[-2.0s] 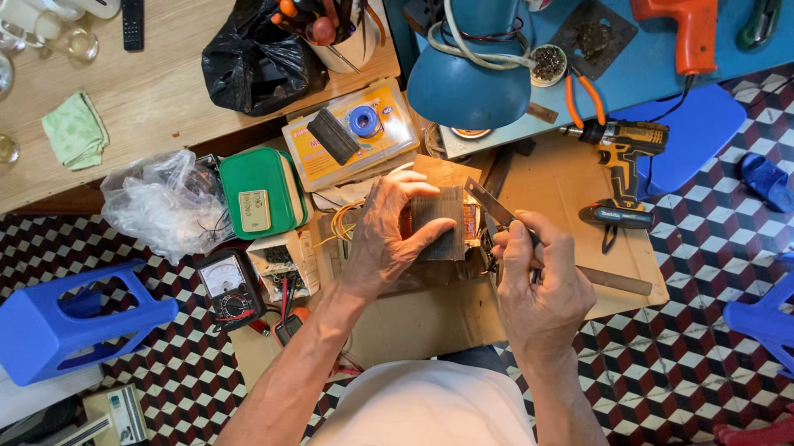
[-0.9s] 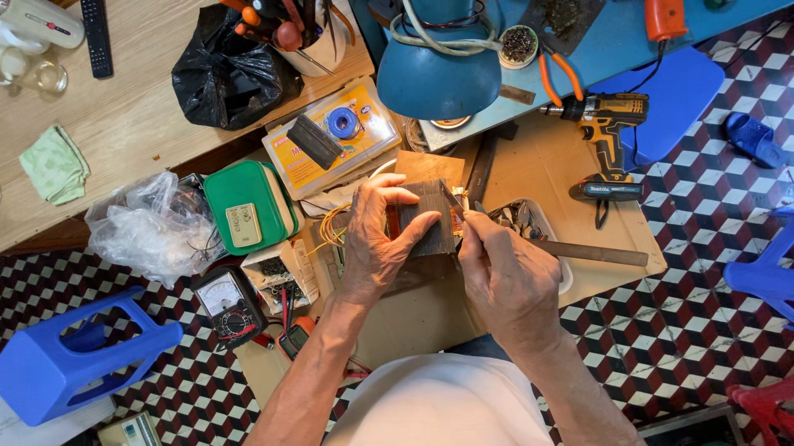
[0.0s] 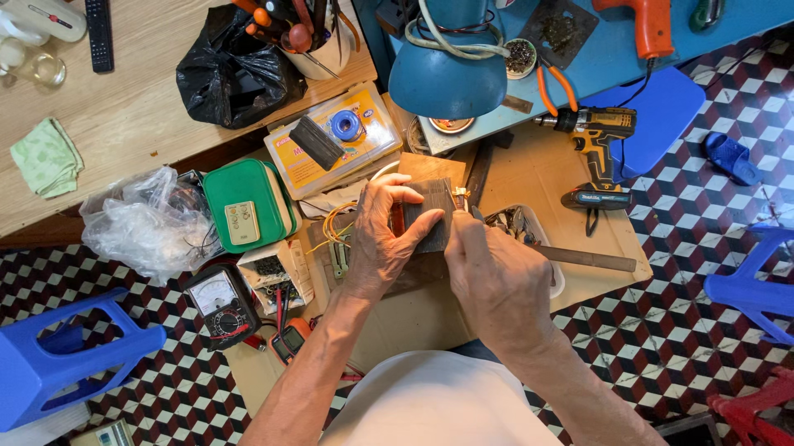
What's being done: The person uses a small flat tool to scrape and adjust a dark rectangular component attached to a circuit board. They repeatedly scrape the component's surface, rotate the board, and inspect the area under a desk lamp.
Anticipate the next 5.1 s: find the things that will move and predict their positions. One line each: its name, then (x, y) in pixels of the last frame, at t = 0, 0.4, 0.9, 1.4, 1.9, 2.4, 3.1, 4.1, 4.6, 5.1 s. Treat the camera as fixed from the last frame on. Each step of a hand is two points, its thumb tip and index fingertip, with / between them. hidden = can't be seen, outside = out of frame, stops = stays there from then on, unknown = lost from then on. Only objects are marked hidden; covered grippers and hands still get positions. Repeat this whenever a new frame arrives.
transformer with dark laminated core and yellow wires: (428, 217) (425, 216) (425, 220) (431, 221) (422, 219) (423, 220) (429, 213) (431, 205) (430, 201) (423, 205)
thin dark metal lamination strip: hidden hidden hidden hidden hidden hidden (501, 174) (468, 188) (439, 207) (457, 186)
left hand: (438, 216)/(415, 199) (439, 212)/(410, 170) (438, 219)/(447, 180) (436, 221)/(447, 184) (431, 214)/(443, 182) (432, 216)/(444, 183) (442, 209)/(434, 164) (444, 205)/(425, 161) (440, 204)/(421, 160) (436, 205)/(416, 159)
right hand: (455, 228)/(463, 233) (448, 181)/(459, 183) (443, 169)/(458, 145) (444, 185)/(463, 161) (513, 116)/(525, 98) (536, 111)/(543, 106) (528, 183)/(533, 170) (476, 200)/(481, 201) (433, 236)/(433, 226) (468, 194)/(476, 195)

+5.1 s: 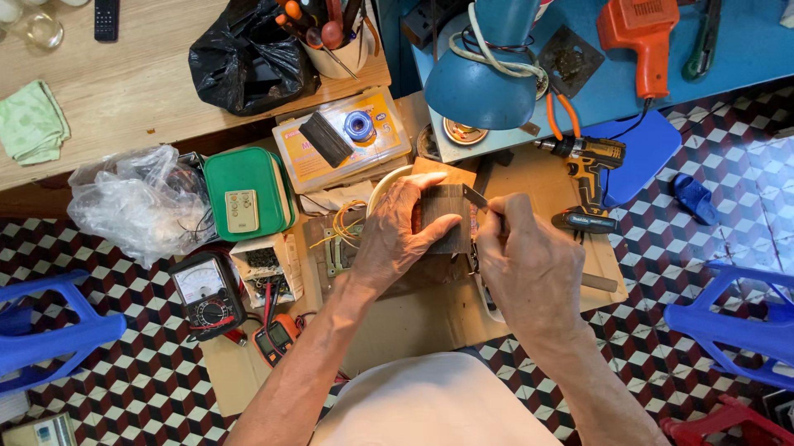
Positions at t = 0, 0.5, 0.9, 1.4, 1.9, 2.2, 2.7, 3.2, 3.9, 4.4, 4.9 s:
thin dark metal lamination strip: (484, 204) (467, 219) (478, 199) (477, 206) (466, 191) (476, 190) hidden hidden hidden hidden hidden
left hand: (456, 220)/(439, 175) (451, 224)/(437, 177) (451, 224)/(435, 179) (452, 229)/(436, 184) (453, 231)/(444, 189) (460, 230)/(462, 182) (449, 238)/(457, 201) (458, 230)/(463, 192) (465, 269)/(432, 177) (469, 268)/(424, 181) (466, 246)/(446, 206)
right hand: (493, 213)/(503, 214) (474, 234)/(485, 232) (494, 197)/(496, 188) (495, 208)/(492, 196) (479, 181)/(476, 178) (483, 173)/(492, 169) (465, 198)/(476, 171) (464, 188)/(472, 172) (525, 129)/(539, 122) (537, 128)/(546, 126) (573, 204)/(574, 201)

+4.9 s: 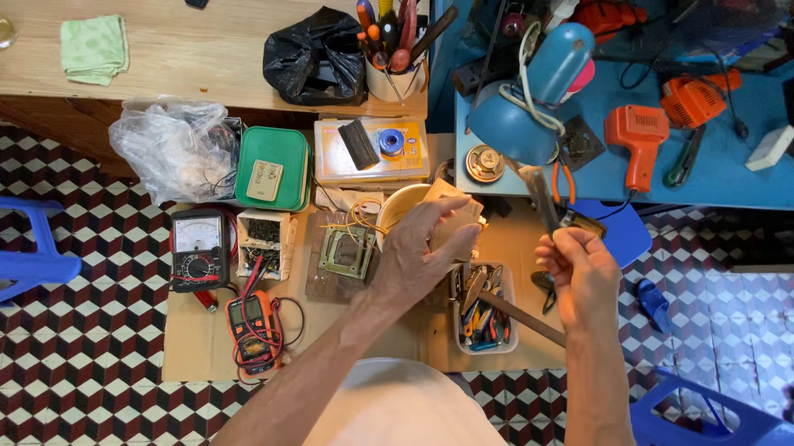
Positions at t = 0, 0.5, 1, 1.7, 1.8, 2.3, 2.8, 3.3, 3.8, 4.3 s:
thin dark metal lamination strip: (543, 202) (500, 236) (531, 198) (533, 207) (536, 202) (524, 214) (508, 216) stops
thin dark metal lamination strip with end holes: (538, 198) (449, 247) (452, 242) (462, 246) (461, 248) (464, 247) (470, 253) stops
left hand: (475, 236)/(462, 203) (442, 232)/(465, 231) (460, 230)/(449, 196) (477, 236)/(487, 201) (476, 235)/(486, 198) (478, 235)/(490, 188) stops
right hand: (562, 235)/(563, 234) (516, 269)/(515, 267) (548, 229)/(551, 211) (542, 207)/(562, 211) (535, 211)/(557, 210) (530, 222)/(547, 220) (510, 222)/(530, 221) (510, 226)/(530, 224) stops

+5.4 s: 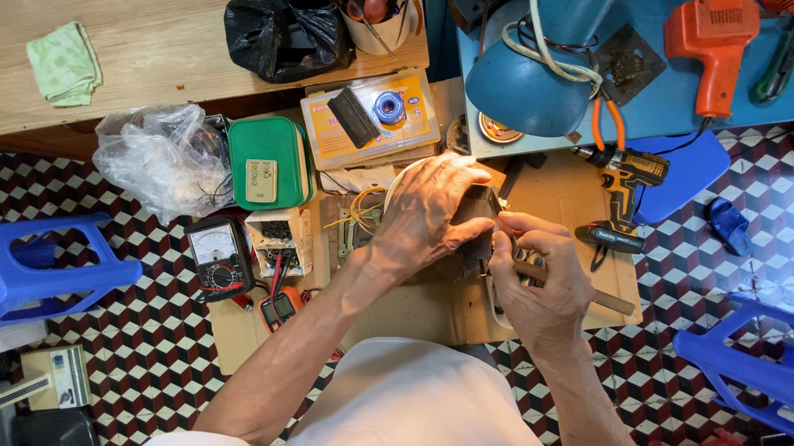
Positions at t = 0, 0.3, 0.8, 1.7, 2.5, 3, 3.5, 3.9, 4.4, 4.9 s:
thin dark metal lamination strip: (499, 211) (490, 202) (489, 196) hidden hidden hidden hidden hidden hidden hidden
thin dark metal lamination strip with end holes: (469, 249) (465, 250) (465, 252) (463, 254) (452, 231) (526, 240) (530, 210) (510, 218) (507, 213) (505, 211)
left hand: (488, 224)/(482, 176) (485, 226)/(485, 182) (483, 231)/(484, 182) (477, 241)/(479, 193) (446, 211)/(431, 190) (455, 201)/(451, 174) (481, 263)/(517, 141) (480, 263)/(494, 142) (482, 263)/(483, 158) (482, 260)/(475, 174)
right hand: (492, 237)/(516, 240) (492, 215)/(514, 216) (505, 178)/(509, 166) (484, 186)/(496, 167) (496, 259)/(480, 272) (554, 258)/(547, 241) (548, 224)/(547, 205) (521, 227)/(521, 211) (518, 222)/(518, 206) (512, 219)/(515, 204)

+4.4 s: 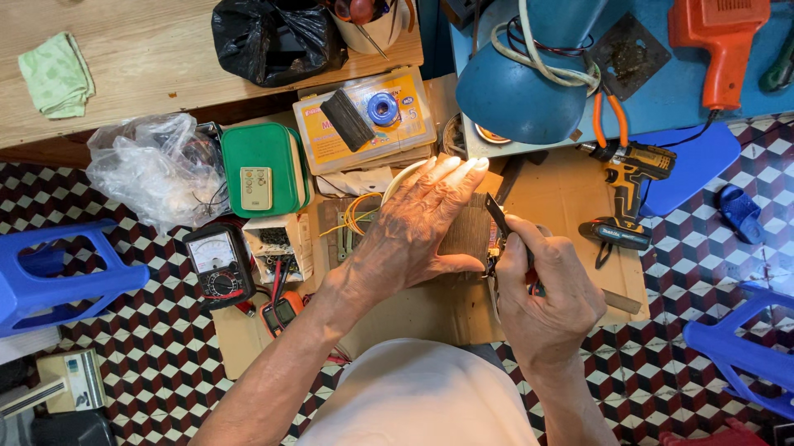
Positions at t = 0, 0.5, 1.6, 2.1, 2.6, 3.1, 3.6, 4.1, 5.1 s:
thin dark metal lamination strip with end holes: (505, 225) (503, 223) (498, 217) (499, 214) (484, 208) (491, 201) (487, 192) (484, 182) hidden
left hand: (480, 274)/(478, 167) (480, 270)/(470, 182) (478, 272)/(467, 184) (479, 270)/(467, 184) (470, 267)/(466, 185) (477, 269)/(464, 182) (478, 269)/(465, 184) (476, 266)/(467, 181) (485, 247)/(488, 186)
right hand: (517, 234)/(516, 218) (510, 231)/(512, 216) (507, 224)/(506, 209) (511, 220)/(510, 207) (481, 228)/(484, 211) (505, 206)/(504, 195) (507, 180)/(498, 176) (491, 183)/(490, 176) (481, 193)/(494, 153)

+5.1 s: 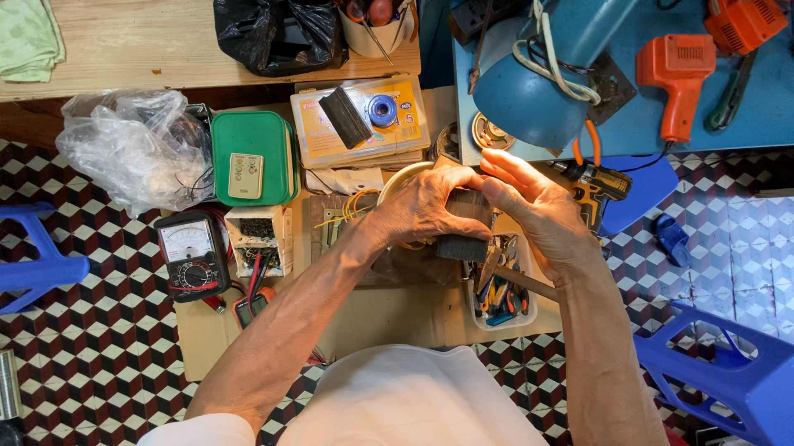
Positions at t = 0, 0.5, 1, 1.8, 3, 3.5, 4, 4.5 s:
transformer with dark laminated core and yellow wires: (464, 223) (464, 223) (463, 223) (462, 221) (463, 210) stops
hammer with brown handle: (530, 284) (530, 284) (530, 284) (530, 284) (591, 251) (555, 248) (547, 235) (581, 244)
right hand: (491, 186)/(493, 155) (500, 190)/(489, 174) (493, 193)/(483, 176) (478, 186)/(482, 174) (559, 229)/(563, 191) (535, 223)/(543, 196) (525, 215)/(533, 190) (558, 241)/(556, 229)

